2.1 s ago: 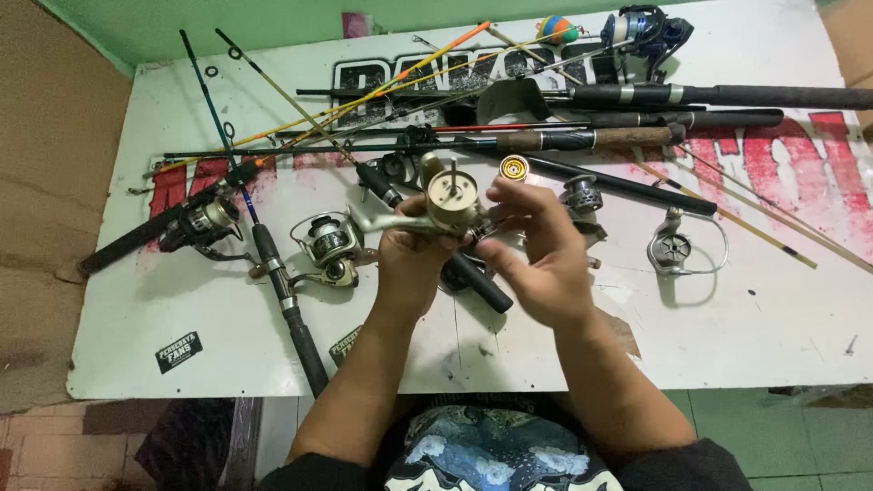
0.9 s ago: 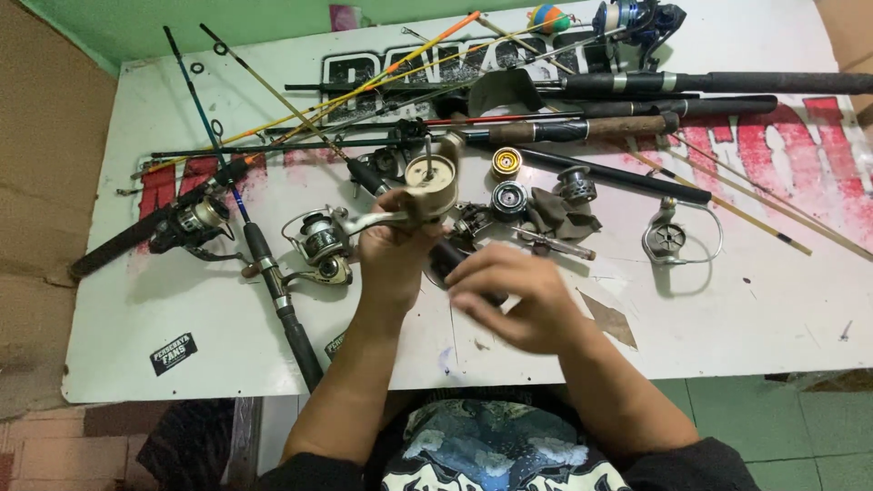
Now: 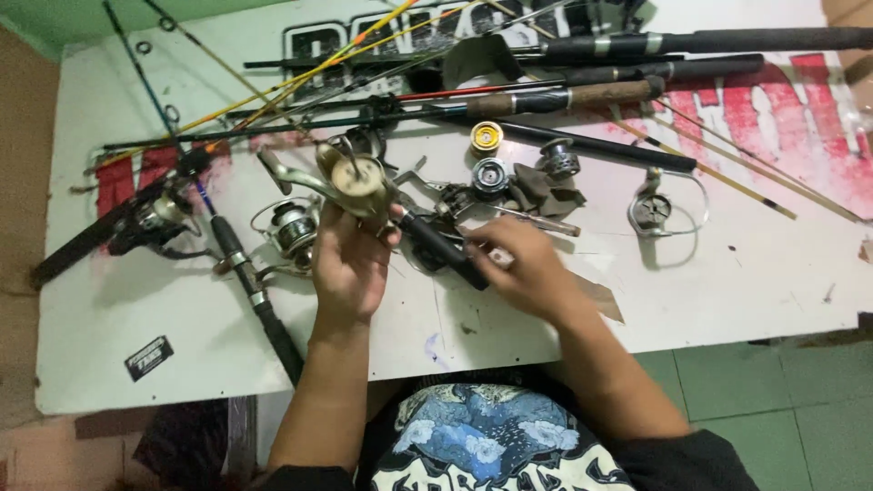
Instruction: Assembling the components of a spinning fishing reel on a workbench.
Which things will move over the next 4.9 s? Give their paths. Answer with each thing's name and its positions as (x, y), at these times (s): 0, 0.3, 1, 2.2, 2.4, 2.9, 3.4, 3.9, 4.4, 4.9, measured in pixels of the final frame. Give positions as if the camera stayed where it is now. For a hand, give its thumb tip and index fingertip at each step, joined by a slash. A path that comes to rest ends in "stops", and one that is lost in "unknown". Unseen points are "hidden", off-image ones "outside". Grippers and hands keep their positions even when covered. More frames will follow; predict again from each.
champagne reel body with foot: (341, 199) (396, 202) (405, 202) (398, 203) (400, 207) (400, 208) (397, 210) (402, 215) (396, 217) (392, 213)
gold reel rotor: (359, 183) (420, 213) (430, 215) (416, 217) (419, 220) (421, 221) (421, 227) (428, 231) (425, 229) (422, 225)
silver rotor with bail wire: (652, 213) (652, 213) (588, 185) (508, 189) (508, 189) (517, 186) (512, 191) (506, 200) (511, 184) (508, 185)
left hand: (344, 209)/(352, 187) (391, 225)/(400, 204) (401, 230)/(409, 188) (383, 228)/(400, 181) (385, 228)/(403, 184) (384, 229)/(400, 179) (382, 234)/(394, 183) (387, 242)/(399, 192) (389, 257)/(391, 198) (391, 254)/(387, 198)
right hand: (470, 252)/(466, 240) (509, 218)/(508, 208) (613, 162)/(620, 156) (522, 146)/(548, 131) (522, 144)/(548, 138) (524, 133)/(549, 130) (520, 141)/(545, 138) (522, 158)/(543, 147) (537, 143)/(555, 136) (522, 149)/(548, 139)

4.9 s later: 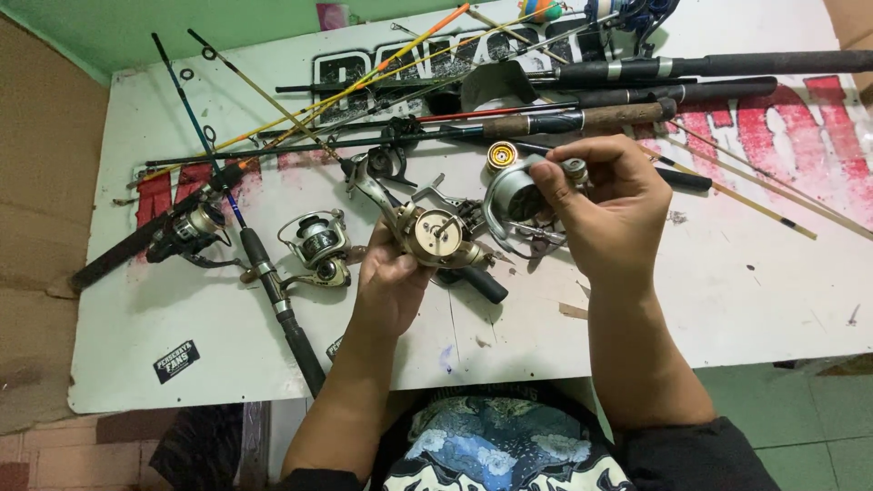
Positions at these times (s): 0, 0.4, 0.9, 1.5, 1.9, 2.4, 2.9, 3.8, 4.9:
champagne reel body with foot: (409, 225) (410, 238) (421, 235) (431, 249) (417, 247) (436, 248) (442, 257) (453, 274) (439, 261)
gold reel rotor: (438, 236) (441, 233) (453, 231) (562, 194) (580, 211) (606, 231) stops
silver rotor with bail wire: (520, 198) (532, 264) (516, 256) (516, 256) (516, 256) (514, 260) (520, 246) (531, 237) (462, 296)
left hand: (407, 263)/(405, 211) (423, 263)/(410, 220) (437, 254)/(422, 227) (442, 258)/(429, 233) (409, 254)/(412, 226) (431, 260)/(426, 226) (442, 273)/(435, 237) (471, 288)/(467, 250) (438, 281)/(450, 228)
right hand: (534, 165)/(558, 155) (525, 249)/(522, 225) (502, 230)/(496, 188) (541, 225)/(569, 168) (561, 231)/(582, 191) (501, 300)/(508, 220) (512, 294)/(533, 192) (616, 230)/(523, 172) (474, 323)/(474, 224)

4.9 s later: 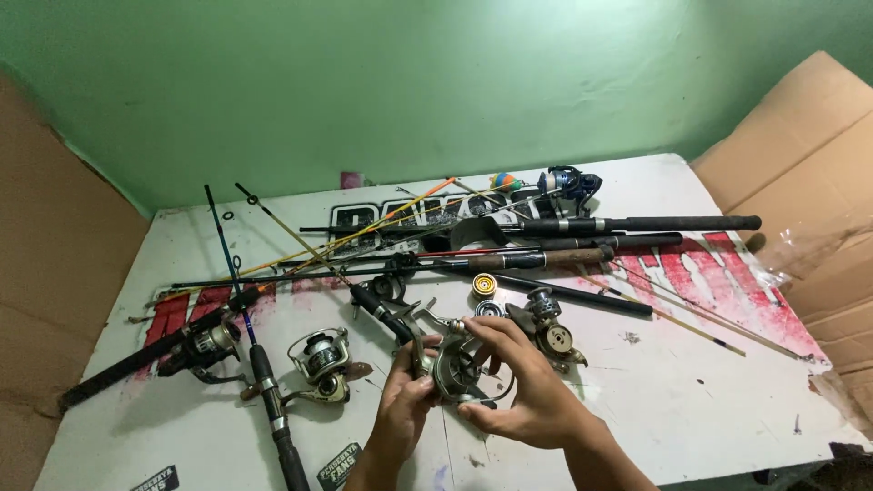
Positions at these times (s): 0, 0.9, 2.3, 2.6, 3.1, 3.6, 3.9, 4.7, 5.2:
champagne reel body with foot: (428, 366) (431, 363) (452, 344) (446, 324) (433, 330) (430, 319) (437, 324) (450, 292) (447, 290)
silver rotor with bail wire: (460, 368) (461, 363) (484, 342) (481, 320) (469, 321) (459, 319) (475, 320) (486, 290) (472, 290)
left hand: (428, 384)/(437, 338) (431, 370)/(438, 336) (452, 358)/(471, 317) (466, 341)/(459, 303) (446, 339)/(442, 305) (435, 328)/(443, 306) (448, 336)/(452, 304) (469, 312)/(463, 267) (442, 293)/(452, 259)
right hand: (464, 409)/(461, 324) (455, 388)/(459, 352) (477, 373)/(461, 331) (466, 344)/(468, 302) (457, 345)/(458, 307) (453, 346)/(458, 299) (465, 340)/(463, 303) (475, 314)/(481, 271) (462, 314)/(477, 272)

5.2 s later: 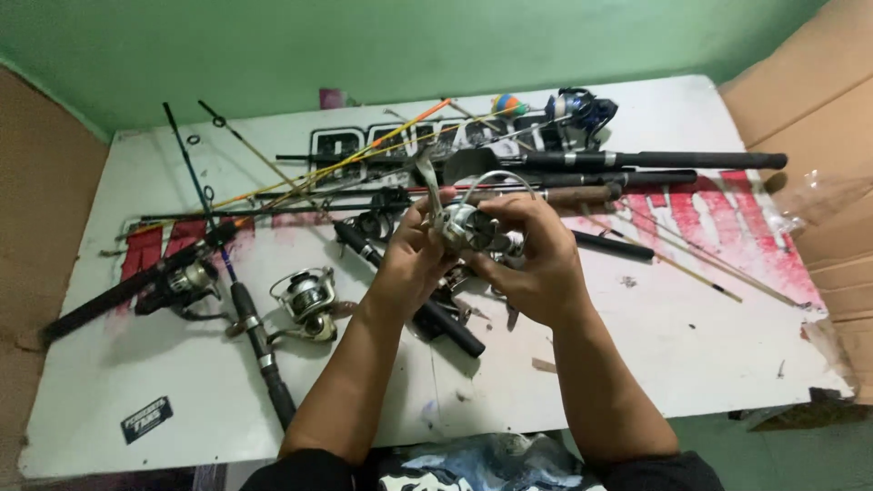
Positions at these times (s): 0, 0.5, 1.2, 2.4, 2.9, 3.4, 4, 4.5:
champagne reel body with foot: (443, 224) (445, 250) (427, 273) (427, 262) (429, 263) (424, 271) (410, 254) (409, 267)
silver rotor with bail wire: (473, 228) (463, 268) (470, 259) (465, 251) (470, 248) (464, 265) (444, 255) (440, 282)
left hand: (438, 228)/(450, 187) (422, 236)/(453, 214) (453, 276)/(435, 237) (457, 273)/(438, 238) (459, 276)/(440, 238) (440, 285)/(434, 232) (426, 266)/(425, 231) (396, 282)/(431, 235)
right hand: (460, 253)/(480, 205) (455, 282)/(462, 256) (459, 281)/(470, 245) (461, 267)/(471, 219) (459, 267)/(472, 228) (461, 296)/(452, 251) (447, 280)/(500, 196) (436, 297)/(444, 253)

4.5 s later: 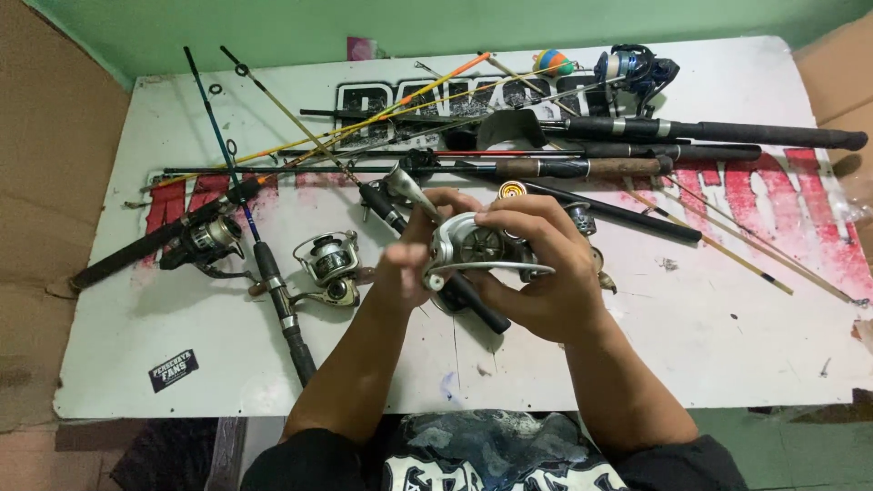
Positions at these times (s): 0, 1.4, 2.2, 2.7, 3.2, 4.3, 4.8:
silver rotor with bail wire: (471, 247) (492, 212) (489, 215) (504, 214) (506, 199) (480, 223) (473, 219)
left hand: (423, 244)/(464, 195) (463, 234)/(452, 195) (456, 228)/(456, 180) (471, 226)/(467, 182) (489, 238)/(459, 172) (441, 233)/(451, 180) (437, 237)/(437, 184)
right hand: (465, 263)/(478, 216) (471, 236)/(489, 187) (466, 259)/(490, 182) (471, 271)/(502, 188) (503, 230)/(515, 173) (498, 241)/(536, 147) (494, 237)/(543, 157)

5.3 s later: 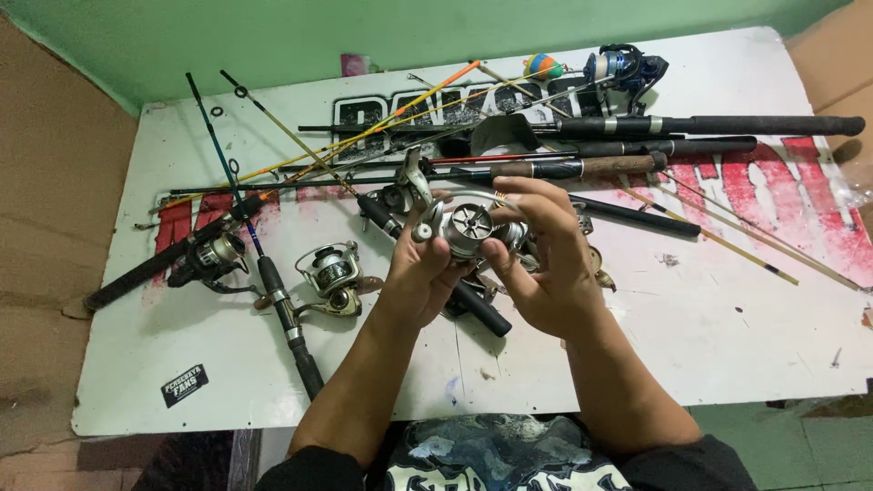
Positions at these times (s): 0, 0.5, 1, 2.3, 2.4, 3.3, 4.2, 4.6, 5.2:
champagne reel body with foot: (435, 220) (430, 223) (460, 224) (440, 229) (440, 234) (435, 234) (436, 240) (378, 232) (394, 236)
silver rotor with bail wire: (468, 228) (466, 232) (483, 239) (482, 217) (482, 221) (480, 224) (470, 244) (407, 237) (421, 240)
left hand: (438, 242)/(443, 196) (434, 245)/(440, 204) (431, 244)/(465, 191) (456, 241)/(436, 223) (454, 244)/(434, 229) (457, 251)/(434, 223) (461, 262)/(458, 216) (396, 252)/(389, 216) (412, 257)/(400, 223)
right hand: (481, 241)/(504, 194) (465, 259)/(495, 193) (472, 269)/(498, 195) (465, 241)/(494, 199) (464, 244)/(493, 202) (462, 253)/(484, 202) (472, 269)/(486, 209) (534, 251)/(548, 203) (521, 246)/(526, 213)

